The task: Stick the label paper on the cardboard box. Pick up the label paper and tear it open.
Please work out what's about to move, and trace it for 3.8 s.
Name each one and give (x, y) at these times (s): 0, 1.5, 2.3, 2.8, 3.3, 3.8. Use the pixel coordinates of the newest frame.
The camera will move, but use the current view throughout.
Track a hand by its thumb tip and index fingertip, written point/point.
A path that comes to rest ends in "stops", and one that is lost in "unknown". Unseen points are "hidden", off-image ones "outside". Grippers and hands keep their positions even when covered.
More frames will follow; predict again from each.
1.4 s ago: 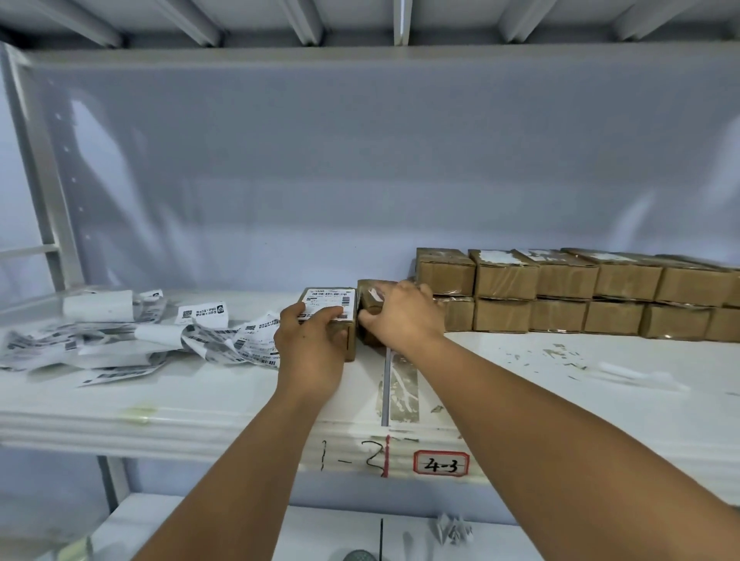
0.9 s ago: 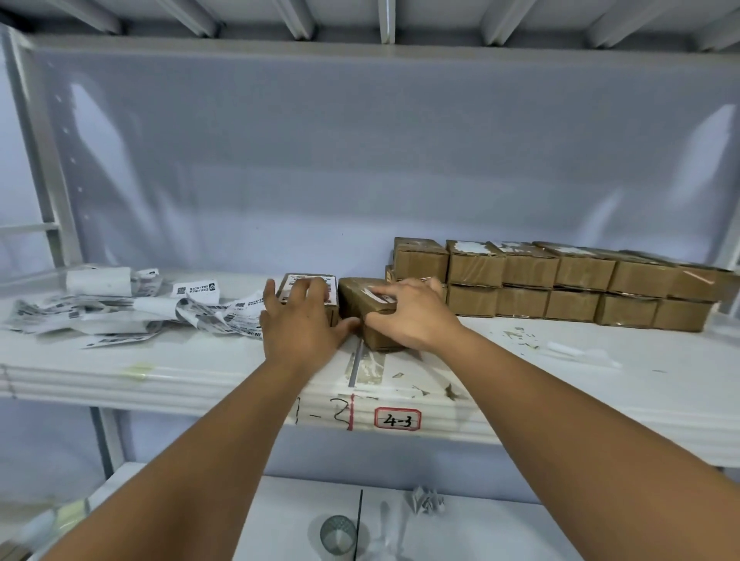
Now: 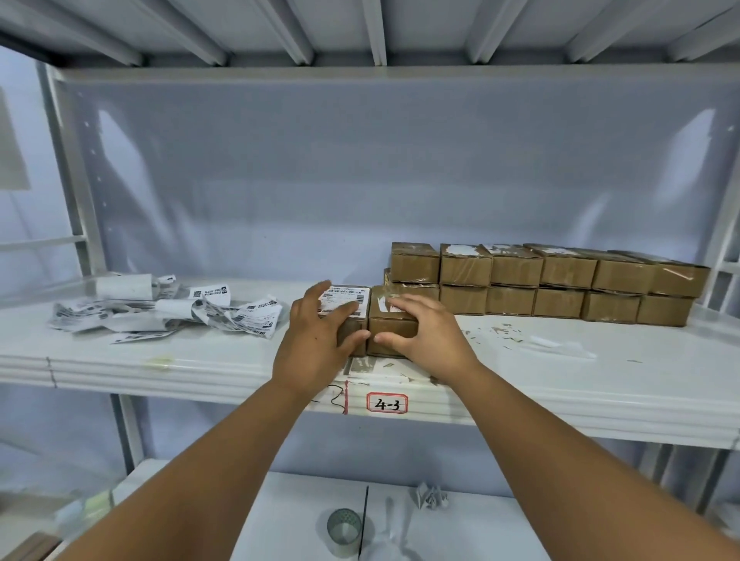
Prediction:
small brown cardboard box with torn label residue: (395, 322) (394, 338) stops
small brown cardboard box with shipping label and scribbled end: (345, 319) (313, 330) stops
white printed shipping label: hidden (287, 275) (375, 245) (415, 256) (409, 255) (372, 261)
left hand: (363, 326)/(352, 299) (249, 270)/(263, 262) (367, 287)/(363, 278) (376, 298)/(376, 281) (369, 290)/(357, 270) (378, 280)/(355, 256)
right hand: (374, 333)/(388, 293) (396, 297)/(412, 271) (397, 272)/(397, 265) (422, 287)/(420, 273) (372, 286)/(373, 282) (384, 281)/(374, 280)

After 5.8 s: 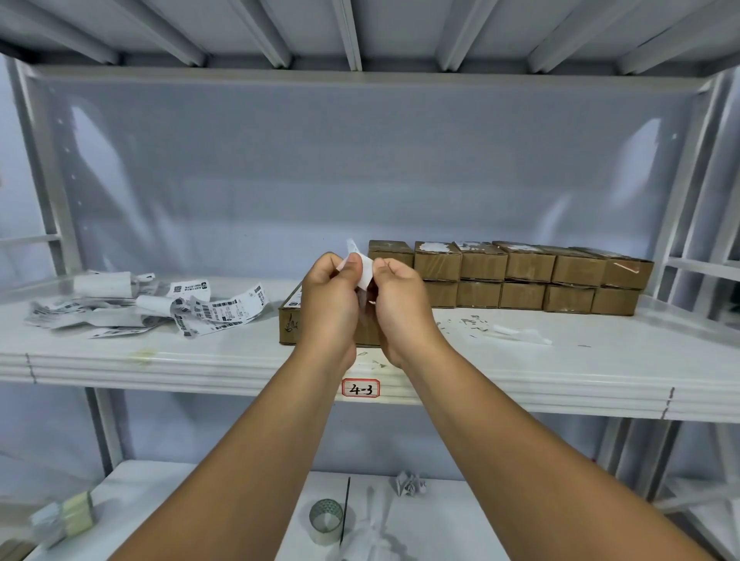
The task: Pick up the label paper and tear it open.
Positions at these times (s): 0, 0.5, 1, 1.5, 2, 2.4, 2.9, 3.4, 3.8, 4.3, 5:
white printed shipping label: (361, 266) (374, 275) (355, 265) (355, 275) (346, 277) (341, 262) (340, 274) (363, 267) (348, 267) (335, 254) (340, 266)
left hand: (354, 258)/(349, 282) (339, 275)/(333, 297) (333, 261)/(353, 283) (336, 272)/(356, 284) (318, 266)/(326, 293) (330, 265)/(341, 299) (323, 278)/(341, 296) (287, 285)/(292, 306) (347, 276)/(338, 293) (342, 278)/(336, 290) (343, 298)/(341, 304)
right hand: (374, 263)/(350, 272) (383, 279)/(367, 294) (325, 255)/(327, 290) (345, 274)/(344, 295) (346, 276)/(352, 299) (340, 259)/(340, 296) (347, 271)/(344, 296) (375, 267)/(371, 280) (356, 262)/(357, 287) (340, 276)/(360, 303) (337, 285)/(330, 305)

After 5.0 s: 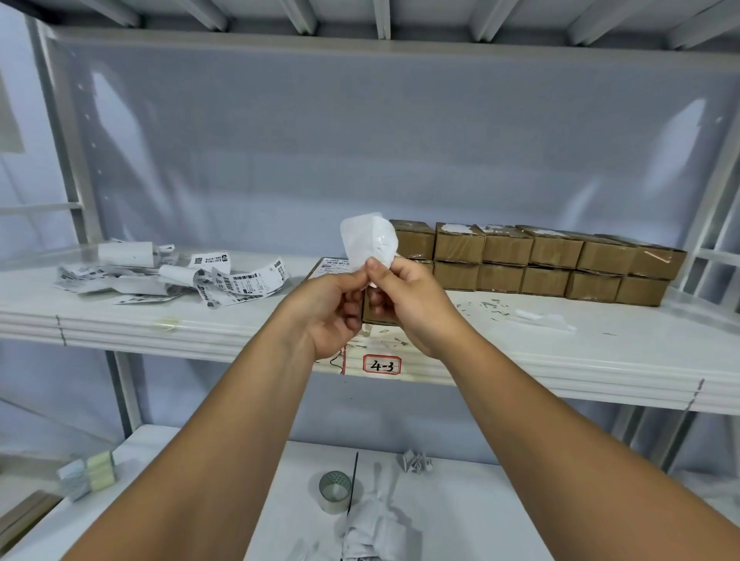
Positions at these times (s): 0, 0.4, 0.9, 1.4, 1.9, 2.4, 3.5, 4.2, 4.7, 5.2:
white printed shipping label: (369, 241) (362, 263) (355, 276) (360, 280) (363, 282) (372, 271) (370, 264) (367, 260) (372, 261) (385, 257)
left hand: (370, 274)/(369, 279) (346, 274)/(332, 278) (313, 280)/(309, 281) (325, 299)/(342, 276) (340, 263)/(354, 246) (344, 251)/(362, 238) (335, 246)/(342, 240) (327, 245)/(331, 238) (321, 248)/(333, 225) (371, 232)/(369, 243)
right hand: (365, 260)/(358, 279) (367, 270)/(381, 286) (380, 285)/(383, 293) (398, 250)/(374, 258) (370, 266)/(356, 254) (383, 248)/(366, 243) (394, 263)/(389, 240) (393, 260)/(388, 235) (398, 239)/(391, 228) (400, 235)/(401, 197)

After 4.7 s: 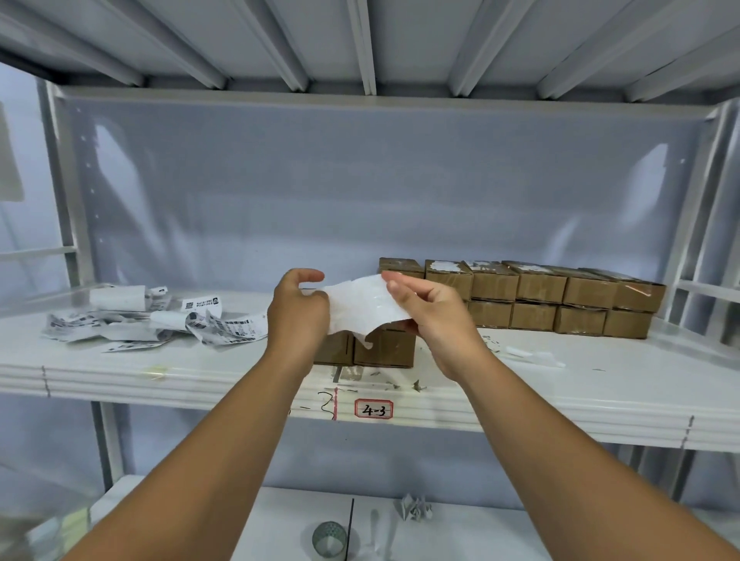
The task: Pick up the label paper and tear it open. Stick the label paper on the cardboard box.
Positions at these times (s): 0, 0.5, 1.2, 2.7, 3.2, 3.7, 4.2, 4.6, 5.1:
white printed shipping label: (362, 305) (374, 302) (381, 315) (386, 330) (437, 313) (484, 303) (558, 298) (597, 288) (497, 262)
blank white label backing sheet: hidden hidden hidden (336, 309) (273, 311) (343, 289) (493, 273) (531, 358) (528, 355)
left hand: (312, 294)/(323, 271) (361, 277)/(358, 289) (363, 270)/(368, 282) (316, 279)/(322, 292) (250, 289)/(258, 300) (305, 269)/(313, 261) (478, 306)/(486, 282) (525, 356)/(526, 351) (504, 270)/(497, 270)
right hand: (386, 285)/(379, 273) (387, 282)/(388, 246) (357, 292)/(368, 299) (386, 306)/(397, 321) (436, 292)/(432, 290) (498, 288)/(508, 275) (580, 283)/(583, 275) (616, 282)/(615, 268) (504, 283)/(492, 261)

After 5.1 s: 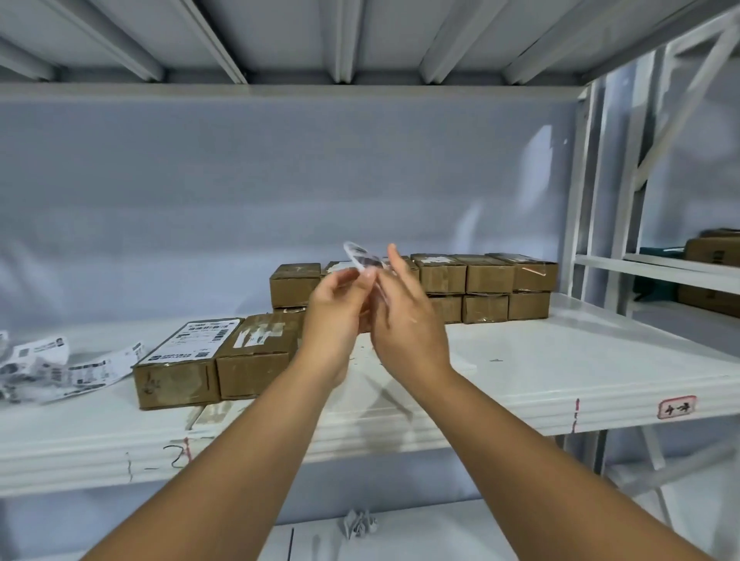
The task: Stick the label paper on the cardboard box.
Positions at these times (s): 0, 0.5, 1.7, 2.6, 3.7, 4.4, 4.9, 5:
white printed shipping label: (367, 261) (279, 287) (269, 302) (263, 318) (259, 324) (262, 330) stops
left hand: (372, 269)/(372, 270) (250, 296)/(253, 281) (244, 316)/(234, 285) (231, 340)/(247, 342) (230, 344)/(244, 349) (239, 349)/(251, 352) (242, 351)/(248, 359) (241, 350)/(245, 360)
right hand: (374, 284)/(363, 260) (257, 309)/(275, 265) (284, 302)/(278, 290) (274, 313)/(272, 298) (263, 327)/(269, 300) (278, 331)/(274, 312) (276, 328)/(269, 316) (275, 329)/(268, 317)

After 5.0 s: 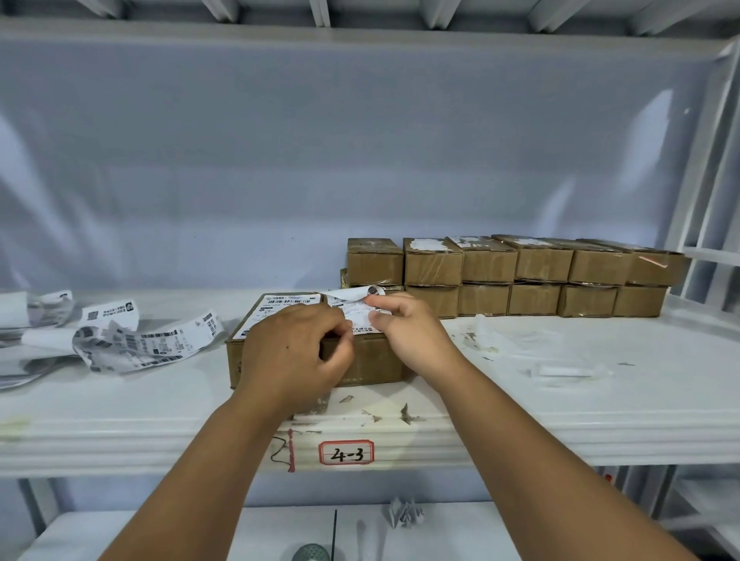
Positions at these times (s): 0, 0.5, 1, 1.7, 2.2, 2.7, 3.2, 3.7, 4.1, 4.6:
left hand: (348, 333)/(346, 343) (346, 332)/(345, 342) (348, 330)/(346, 343) (356, 302)/(365, 303) (371, 324)/(357, 290) (355, 308)/(357, 293) (334, 307)/(363, 303) (370, 335)/(362, 296) (346, 339)/(366, 306) (353, 299)/(359, 288)
right hand: (367, 310)/(357, 294) (370, 311)/(361, 287) (371, 305)/(358, 300) (355, 308)/(356, 288) (355, 315)/(348, 293) (365, 306)/(356, 289) (364, 312)/(354, 294) (357, 322)/(353, 292) (361, 337)/(354, 295) (353, 332)/(345, 296)

